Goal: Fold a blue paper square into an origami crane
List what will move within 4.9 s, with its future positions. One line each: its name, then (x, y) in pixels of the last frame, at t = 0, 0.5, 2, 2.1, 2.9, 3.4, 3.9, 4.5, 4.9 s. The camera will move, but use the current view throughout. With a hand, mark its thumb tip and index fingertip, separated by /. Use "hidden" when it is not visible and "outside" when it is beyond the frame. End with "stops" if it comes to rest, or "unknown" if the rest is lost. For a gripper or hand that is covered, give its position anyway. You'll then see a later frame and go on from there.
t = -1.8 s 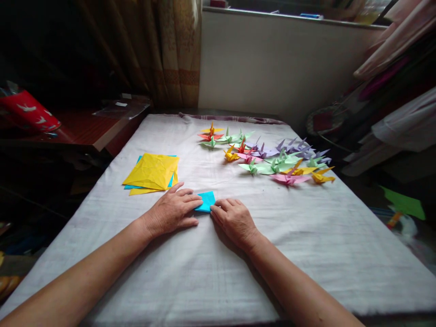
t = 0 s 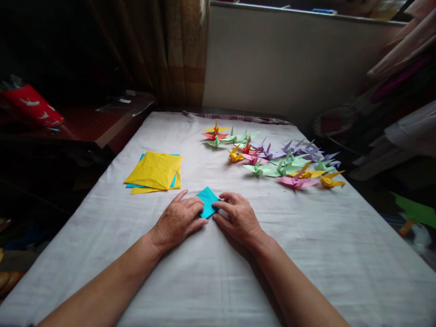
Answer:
folded blue origami paper: (208, 202) (206, 198) (207, 201) (207, 202) (214, 210) (213, 208) stops
left hand: (205, 220)/(204, 215) (200, 207)/(204, 200) (201, 210)/(203, 207) (199, 206)/(201, 205) (208, 215)/(211, 214) (208, 219)/(208, 219) (207, 217)/(211, 217) (206, 219)/(209, 219) (201, 237)/(208, 223)
right hand: (216, 215)/(212, 207) (215, 205)/(215, 206) (214, 204)/(197, 196) (216, 203)/(203, 195) (221, 216)/(219, 218) (221, 211)/(220, 212) (221, 212)/(213, 205) (215, 236)/(208, 210) (214, 233)/(209, 209)

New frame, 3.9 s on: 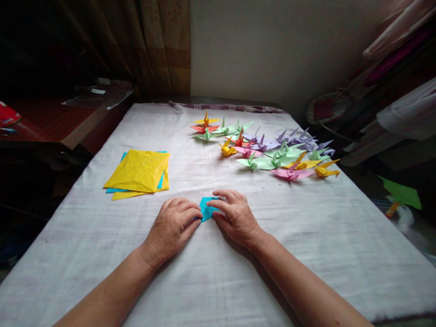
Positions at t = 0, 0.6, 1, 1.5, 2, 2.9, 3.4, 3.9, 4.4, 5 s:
left hand: (200, 219)/(204, 219) (198, 222)/(203, 222) (194, 243)/(201, 226) (195, 235)/(195, 231) (195, 215)/(198, 216) (208, 226)/(207, 216) (205, 220)/(201, 219) (198, 213)/(198, 215) (202, 211)/(198, 212) (195, 213)/(195, 210)
right hand: (215, 212)/(206, 206) (210, 239)/(200, 211) (209, 236)/(202, 210) (205, 232)/(201, 210) (212, 222)/(207, 209) (220, 221)/(211, 212) (219, 218)/(211, 206) (211, 207)/(211, 207) (207, 208)/(211, 206) (214, 203)/(209, 203)

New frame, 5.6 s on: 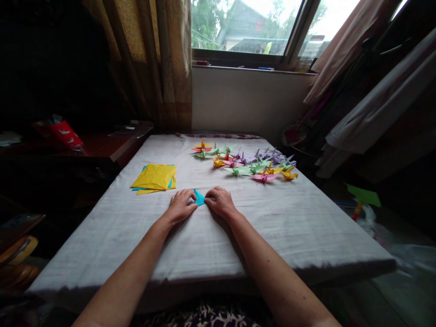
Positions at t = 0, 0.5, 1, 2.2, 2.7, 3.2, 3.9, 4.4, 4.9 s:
left hand: (194, 205)/(195, 202) (193, 204)/(198, 200) (189, 203)/(200, 194) (203, 205)/(199, 186) (201, 204)/(196, 185) (196, 197)/(191, 182) (199, 198)/(195, 197) (192, 193)/(188, 186) (197, 202)/(200, 198)
right hand: (205, 199)/(205, 199) (205, 204)/(202, 199) (208, 206)/(204, 204) (206, 200)/(209, 198) (205, 199)/(209, 199) (206, 197)/(211, 198) (202, 206)/(202, 191) (205, 200)/(206, 189) (211, 193)/(213, 186)

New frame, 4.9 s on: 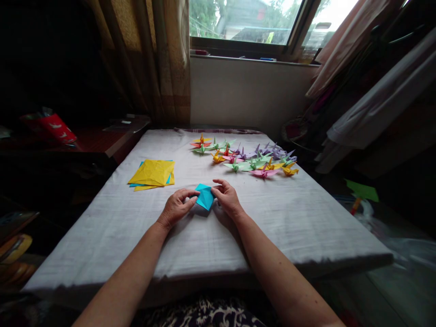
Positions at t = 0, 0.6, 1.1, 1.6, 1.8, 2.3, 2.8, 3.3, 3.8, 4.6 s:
folded blue origami paper: (204, 197) (200, 196) (203, 196) (204, 196) (204, 197) (200, 195) (200, 196) (199, 195) (198, 195) (194, 198)
left hand: (196, 199)/(199, 195) (192, 195)/(195, 190) (199, 200)/(197, 192) (201, 202)/(203, 202) (201, 202)/(202, 203) (192, 191)/(193, 189) (190, 194)/(196, 191) (194, 194)/(193, 190) (192, 193)/(192, 189) (188, 188)/(187, 184)
right hand: (211, 189)/(212, 182) (208, 192)/(208, 183) (209, 192)/(208, 181) (207, 191)/(206, 183) (209, 188)/(207, 183) (209, 206)/(204, 202) (208, 211)/(201, 203) (205, 190)/(204, 185) (202, 189)/(203, 188) (201, 195)/(197, 193)

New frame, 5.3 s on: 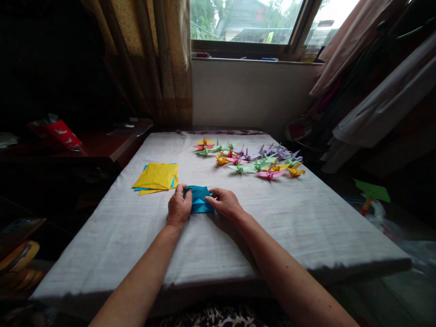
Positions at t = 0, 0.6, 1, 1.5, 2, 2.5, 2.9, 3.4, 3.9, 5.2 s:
folded blue origami paper: (199, 200) (197, 201) (203, 199) (209, 199) (210, 201) (207, 197) (207, 194) stops
left hand: (188, 190)/(189, 188) (184, 188)/(184, 186) (193, 193)/(191, 186) (202, 206)/(209, 199) (203, 207)/(206, 201) (201, 194)/(204, 191) (200, 193)/(204, 188) (200, 189)/(203, 189) (200, 187)/(201, 187) (196, 186)/(198, 189)
right hand: (206, 197)/(205, 193) (211, 199)/(200, 191) (212, 189)/(204, 189) (216, 193)/(209, 186) (214, 194)/(210, 192) (212, 191)/(214, 192) (212, 187)/(214, 191) (217, 183)/(211, 188) (210, 190)/(209, 185) (210, 187)/(210, 190)

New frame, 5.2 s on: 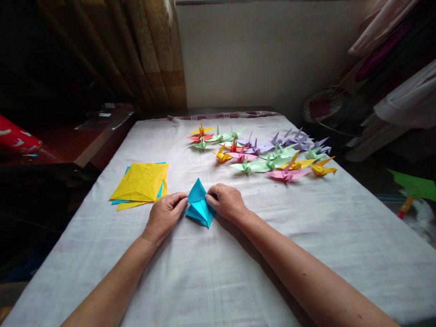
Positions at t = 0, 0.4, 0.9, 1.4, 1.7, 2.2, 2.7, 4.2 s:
left hand: (188, 199)/(191, 201) (194, 201)/(195, 201) (194, 203)/(196, 204) (193, 199)/(195, 205) (191, 197)/(194, 205) (198, 203)/(199, 203) (197, 200)/(195, 204) (194, 203)/(196, 192)
right hand: (208, 195)/(208, 198) (207, 196)/(208, 199) (202, 183)/(199, 184) (200, 188)/(200, 186) (201, 189)/(202, 187) (202, 190)/(202, 189) (197, 189)/(198, 190) (200, 185)/(201, 189)

